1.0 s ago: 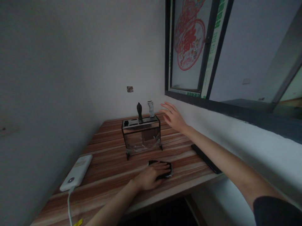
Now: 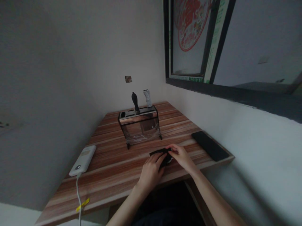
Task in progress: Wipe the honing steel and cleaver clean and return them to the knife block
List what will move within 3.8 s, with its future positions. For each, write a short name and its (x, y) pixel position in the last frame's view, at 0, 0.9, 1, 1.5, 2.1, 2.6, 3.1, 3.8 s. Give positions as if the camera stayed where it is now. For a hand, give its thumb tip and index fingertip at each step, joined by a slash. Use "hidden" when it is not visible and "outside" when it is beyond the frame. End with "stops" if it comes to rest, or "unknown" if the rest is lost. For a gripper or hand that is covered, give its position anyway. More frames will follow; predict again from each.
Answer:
black metal knife rack with utensils: (140, 126) (140, 126) (140, 126) (140, 126) (141, 126) (141, 126) (142, 126) (164, 121)
black and grey cloth: (162, 158) (179, 155) stops
left hand: (162, 167)/(167, 155) (172, 158)/(175, 152) (172, 161)/(174, 152) (168, 157)/(170, 148) (125, 129)/(123, 119) (126, 129)/(126, 118) (126, 128)/(125, 118) (151, 123)/(148, 113)
right hand: (169, 152)/(167, 149) (185, 156)/(182, 150) (184, 158)/(181, 150) (185, 156)/(180, 147) (158, 123)/(154, 114) (157, 122)/(151, 113) (157, 121)/(152, 113) (182, 116)/(176, 109)

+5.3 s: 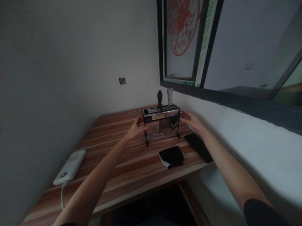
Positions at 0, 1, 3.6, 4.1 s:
black and grey cloth: (172, 157) (172, 151) stops
left hand: (148, 128)/(142, 114) (167, 166)/(171, 155) (137, 138)/(137, 137) (136, 137)/(136, 136)
right hand: (181, 120)/(180, 113) (180, 148)/(176, 143) (132, 137)/(129, 142) (132, 137)/(130, 141)

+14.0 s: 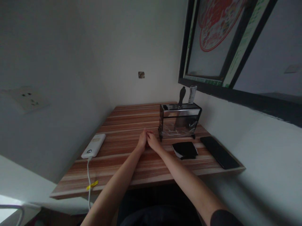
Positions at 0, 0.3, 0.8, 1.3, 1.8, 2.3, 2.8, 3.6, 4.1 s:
black metal knife rack with utensils: (179, 121) (179, 121) (179, 121) (179, 121) (179, 121) (179, 121) (179, 121) (179, 121) (172, 119)
left hand: (146, 128)/(152, 133) (146, 128)/(152, 133) (146, 127)/(152, 133) (146, 128)/(152, 133) (145, 127)/(151, 131) (148, 128)/(151, 131) (160, 122)/(155, 114) (165, 121)/(163, 109) (157, 118)/(156, 106)
right hand: (145, 135)/(141, 138) (145, 134)/(142, 137) (145, 135)/(141, 137) (145, 135)/(141, 137) (145, 135)/(142, 136) (164, 133)/(164, 136) (203, 116)/(205, 109) (198, 119)/(192, 112) (191, 116)/(186, 108)

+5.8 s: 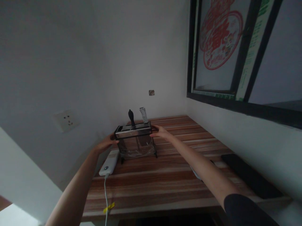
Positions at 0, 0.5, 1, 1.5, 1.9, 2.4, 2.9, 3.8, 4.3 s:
black and grey cloth: (198, 174) (198, 174) (198, 174) (206, 171) (202, 170) (154, 171) (138, 170) stops
left hand: (120, 141)/(123, 132) (120, 141)/(122, 132) (145, 145)/(149, 145) (195, 164)/(192, 160) (188, 164)/(188, 162) (145, 162)/(143, 158) (131, 167)/(129, 163) (117, 142)/(113, 136) (123, 144)/(114, 138)
right hand: (150, 137)/(148, 127) (152, 139)/(150, 127) (196, 152)/(194, 149) (210, 163)/(208, 159) (206, 162)/(207, 160) (162, 164)/(159, 157) (151, 165)/(147, 163) (149, 136)/(151, 124) (149, 136)/(148, 125)

